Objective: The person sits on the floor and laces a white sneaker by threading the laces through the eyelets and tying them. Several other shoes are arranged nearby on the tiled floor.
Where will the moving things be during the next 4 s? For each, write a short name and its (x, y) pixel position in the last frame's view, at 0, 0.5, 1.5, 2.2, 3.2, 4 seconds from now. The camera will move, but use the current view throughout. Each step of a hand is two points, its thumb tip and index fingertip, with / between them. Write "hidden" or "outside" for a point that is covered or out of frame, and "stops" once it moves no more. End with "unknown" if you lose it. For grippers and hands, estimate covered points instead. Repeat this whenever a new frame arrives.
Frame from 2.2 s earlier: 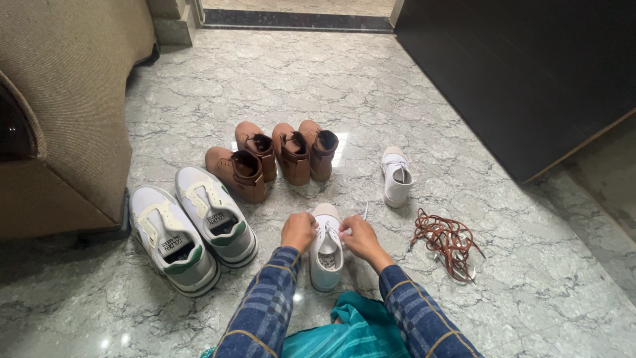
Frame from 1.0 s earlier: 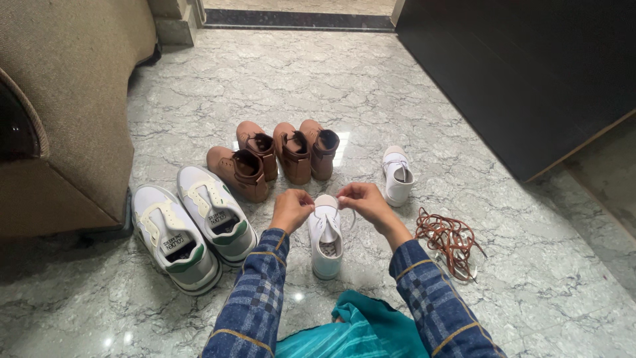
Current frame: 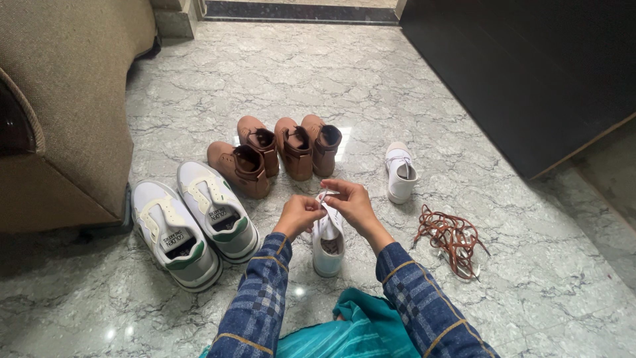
left hand: (325, 212)/(322, 213) (314, 214)/(310, 213) (315, 214)/(316, 212) (321, 219)/(320, 217) (328, 232)/(318, 219) (325, 224)/(317, 215)
right hand: (326, 199)/(323, 182) (332, 217)/(334, 207) (329, 222)/(332, 202) (329, 221)/(333, 200) (332, 225)/(335, 193) (334, 224)/(334, 201)

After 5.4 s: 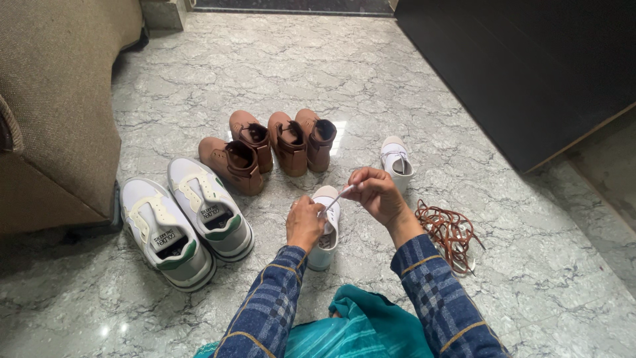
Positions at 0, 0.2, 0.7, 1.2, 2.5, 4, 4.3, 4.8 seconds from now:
white shoelace: (334, 201) (332, 193) (330, 211) (329, 212) (328, 210) (329, 211) stops
left hand: (325, 219)/(324, 209) (324, 213)/(323, 211) (325, 217)/(324, 216) (332, 225)/(325, 222) (328, 194)/(330, 190) (324, 200)/(323, 197) (323, 218)/(321, 213) (329, 215)/(326, 214)
right hand: (360, 185)/(358, 182) (356, 182)/(352, 177) (331, 223)/(335, 210) (330, 226)/(335, 211) (336, 198)/(329, 201) (335, 212)/(339, 199) (334, 221)/(337, 216) (338, 218)/(337, 217)

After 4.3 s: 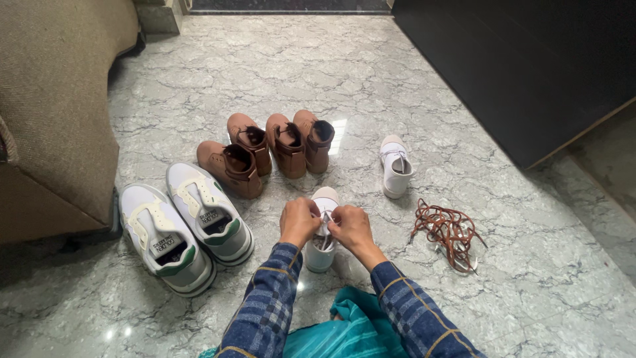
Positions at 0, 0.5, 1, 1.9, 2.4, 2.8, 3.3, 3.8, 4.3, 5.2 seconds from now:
white shoelace: (325, 218) (328, 216) (329, 216) (330, 213) (339, 212) (342, 218) (328, 217) stops
left hand: (319, 220)/(317, 214) (325, 216)/(322, 215) (321, 215)/(320, 215) (325, 221)/(316, 204) (317, 232)/(303, 204) (316, 232)/(308, 215) (323, 229)/(314, 220) (312, 225)/(308, 219) (327, 229)/(320, 226) (327, 231)/(314, 225)
right hand: (330, 222)/(334, 217) (334, 219)/(334, 218) (336, 221)/(334, 215) (346, 199)/(344, 202) (390, 173)/(388, 176) (381, 196)/(382, 197) (335, 222)/(333, 213) (350, 217)/(354, 219) (329, 226)/(338, 220) (333, 228)/(338, 223)

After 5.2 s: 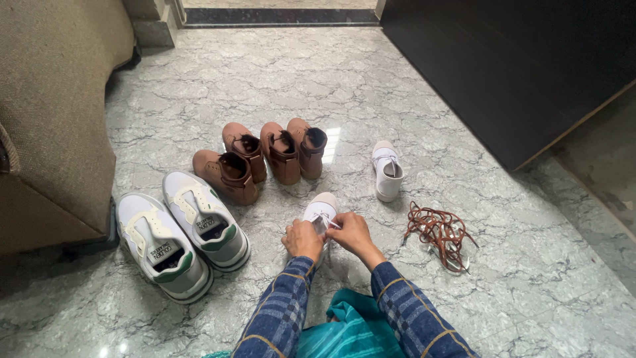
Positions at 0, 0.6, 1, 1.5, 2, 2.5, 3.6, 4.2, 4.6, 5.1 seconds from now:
small white canvas sneaker: (317, 231) (318, 229) (318, 233) (321, 235) (327, 236) stops
right hand: (329, 233)/(333, 228) (329, 231)/(333, 226) (329, 230)/(332, 226) (337, 221)/(341, 221) (355, 222)/(357, 224) (350, 216)/(350, 209) (330, 207)/(326, 201) (338, 238)/(330, 225) (329, 225)/(337, 219) (336, 225)/(332, 221)

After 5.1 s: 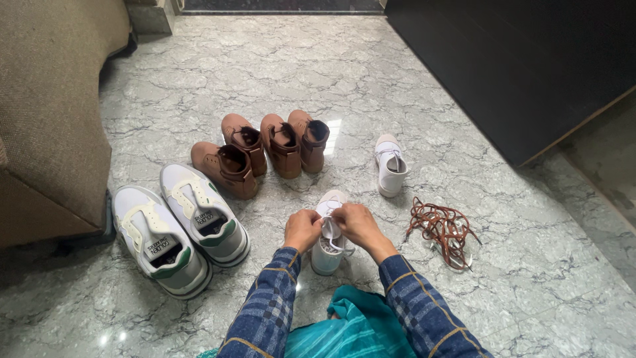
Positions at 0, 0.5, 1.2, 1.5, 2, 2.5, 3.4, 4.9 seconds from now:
white shoelace: (329, 220) (328, 218) (327, 218) (328, 218) (325, 217) (311, 216) (316, 219) (330, 212)
left hand: (322, 221)/(320, 222) (323, 220)/(320, 222) (322, 220)/(319, 222) (322, 220)/(319, 222) (315, 216)/(314, 218) (271, 204)/(271, 208) (284, 218)/(285, 215) (324, 209)/(326, 207)
right hand: (337, 220)/(333, 216) (336, 225)/(341, 224) (333, 227)/(337, 225) (331, 226)/(337, 225) (330, 228)/(331, 220) (340, 224)/(339, 210) (340, 228)/(345, 224) (341, 207)/(340, 204)

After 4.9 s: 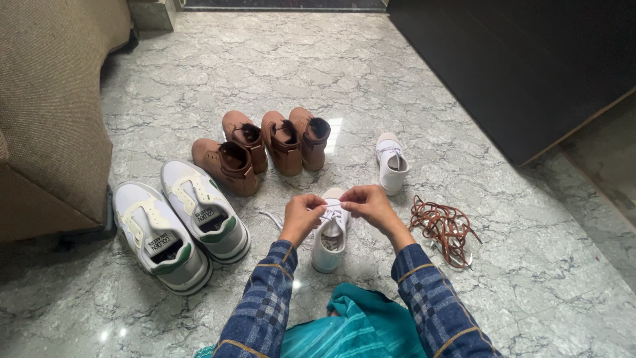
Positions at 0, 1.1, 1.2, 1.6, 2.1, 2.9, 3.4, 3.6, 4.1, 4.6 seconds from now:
left hand: (325, 207)/(327, 205) (327, 215)/(323, 214) (329, 220)/(325, 218) (330, 225)/(327, 222) (330, 222)/(326, 220) (331, 223)/(327, 221) (332, 224)/(329, 222) (333, 221)/(331, 219) stops
right hand: (343, 205)/(342, 202) (337, 221)/(343, 212) (336, 228)/(343, 217) (343, 223)/(342, 219) stops

